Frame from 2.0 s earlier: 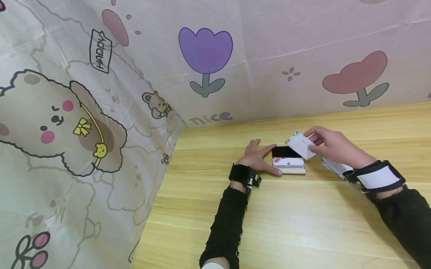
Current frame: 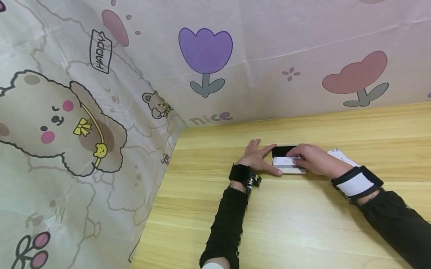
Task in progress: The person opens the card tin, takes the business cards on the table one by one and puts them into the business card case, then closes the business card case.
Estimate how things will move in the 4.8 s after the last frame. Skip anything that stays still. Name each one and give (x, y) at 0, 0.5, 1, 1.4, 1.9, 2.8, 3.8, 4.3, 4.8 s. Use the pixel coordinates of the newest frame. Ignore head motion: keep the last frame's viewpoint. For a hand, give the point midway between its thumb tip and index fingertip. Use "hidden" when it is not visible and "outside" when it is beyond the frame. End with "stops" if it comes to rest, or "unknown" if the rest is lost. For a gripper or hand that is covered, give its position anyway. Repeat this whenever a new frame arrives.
white floral business card: hidden hidden hidden (340, 160) (336, 157) (328, 151) (298, 148) (292, 152) (288, 156)
right hand: (296, 160) (295, 163) (311, 153) (344, 158) unknown

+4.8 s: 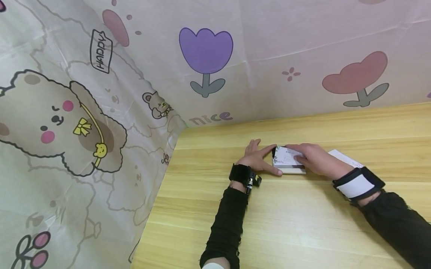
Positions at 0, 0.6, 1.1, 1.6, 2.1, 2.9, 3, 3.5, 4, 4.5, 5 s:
right hand: (296, 153) (297, 157) (297, 160) (297, 162) (305, 156) (337, 155) (336, 153) (333, 152) (331, 154) (333, 155) (339, 143)

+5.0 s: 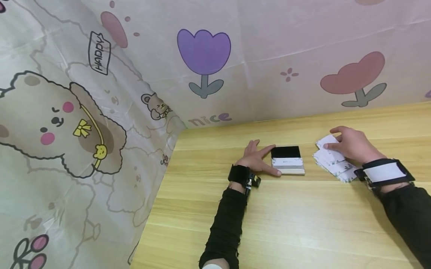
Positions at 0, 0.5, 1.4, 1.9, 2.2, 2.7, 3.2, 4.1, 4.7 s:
white floral business card: (329, 146) (324, 141) (292, 147) (292, 153) (292, 152) (291, 150) (288, 154) stops
right hand: (337, 140) (330, 133) (304, 145) (303, 148) (303, 148) (303, 147) (299, 152) (298, 155) (298, 156)

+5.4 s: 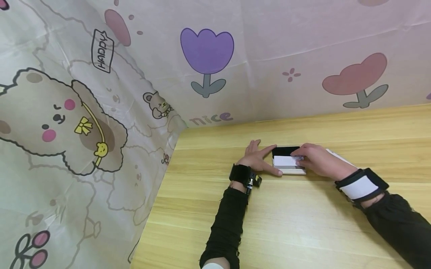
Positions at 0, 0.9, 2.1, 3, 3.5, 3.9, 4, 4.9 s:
white floral business card: hidden (325, 157) (327, 147) (296, 150) (290, 153) (287, 157) stops
right hand: (300, 160) (331, 156) (335, 143) (305, 148) (300, 151) (296, 154) (296, 154) (297, 160)

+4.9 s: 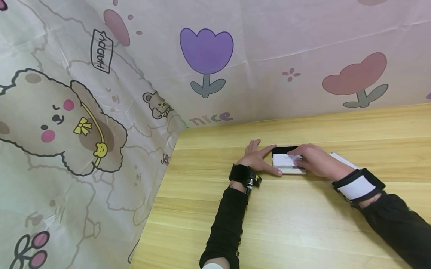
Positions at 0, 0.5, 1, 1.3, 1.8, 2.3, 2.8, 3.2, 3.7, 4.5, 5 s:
white floral business card: hidden hidden (332, 160) (332, 159) (331, 148) (334, 142) (330, 139) (324, 140) (308, 142) (290, 154) (289, 158)
right hand: (297, 160) (296, 163) (336, 159) (339, 163) (341, 149) (344, 142) (336, 138) (332, 133) (316, 142) (301, 153) (298, 156)

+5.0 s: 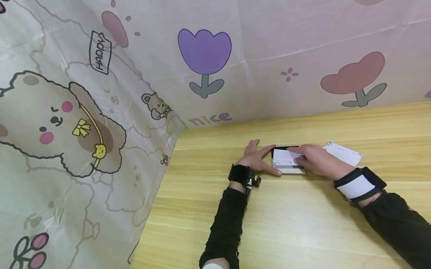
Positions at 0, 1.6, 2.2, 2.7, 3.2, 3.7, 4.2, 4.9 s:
white floral business card: (343, 154) (327, 151) (325, 148) (327, 141) (328, 139) (326, 139) (314, 139) (294, 146)
right hand: (297, 156) (335, 151) (334, 151) (335, 142) (338, 138) (335, 134) (323, 140) (305, 148)

